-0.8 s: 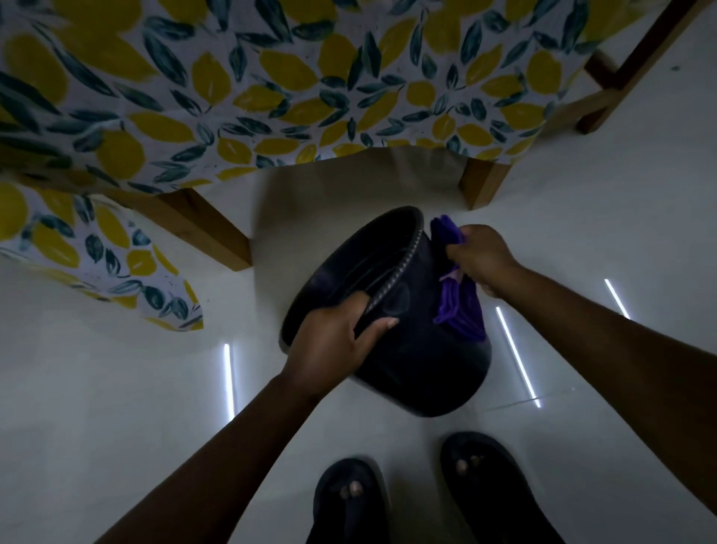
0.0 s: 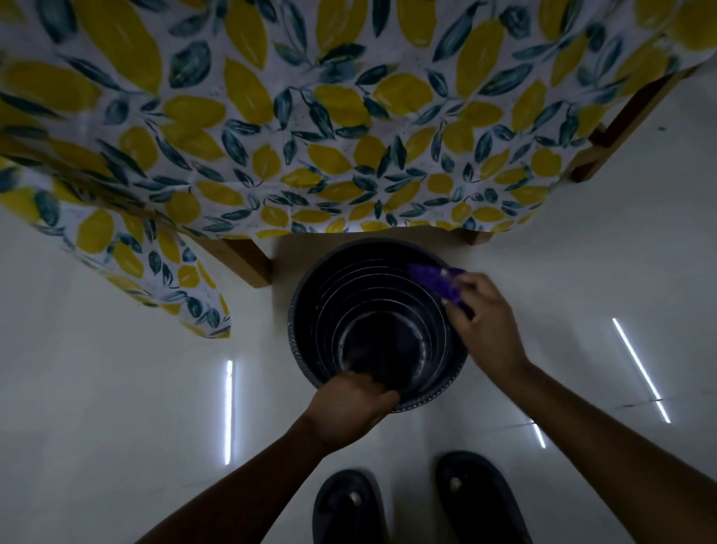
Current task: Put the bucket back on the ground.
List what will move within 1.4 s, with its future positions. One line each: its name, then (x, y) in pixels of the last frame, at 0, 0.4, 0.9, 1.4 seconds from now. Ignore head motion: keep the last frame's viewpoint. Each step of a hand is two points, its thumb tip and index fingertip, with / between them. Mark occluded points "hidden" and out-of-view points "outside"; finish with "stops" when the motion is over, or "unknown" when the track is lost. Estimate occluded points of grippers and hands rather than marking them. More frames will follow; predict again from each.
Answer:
purple rag: (437, 283) (455, 313) (442, 314) (440, 313)
left hand: (383, 410)/(382, 407) (383, 425)/(376, 414) (356, 380)/(342, 371) (353, 355)/(337, 318)
right hand: (449, 307)/(444, 282) (429, 355)/(433, 327) (446, 326)/(463, 297) (445, 308)/(463, 283)

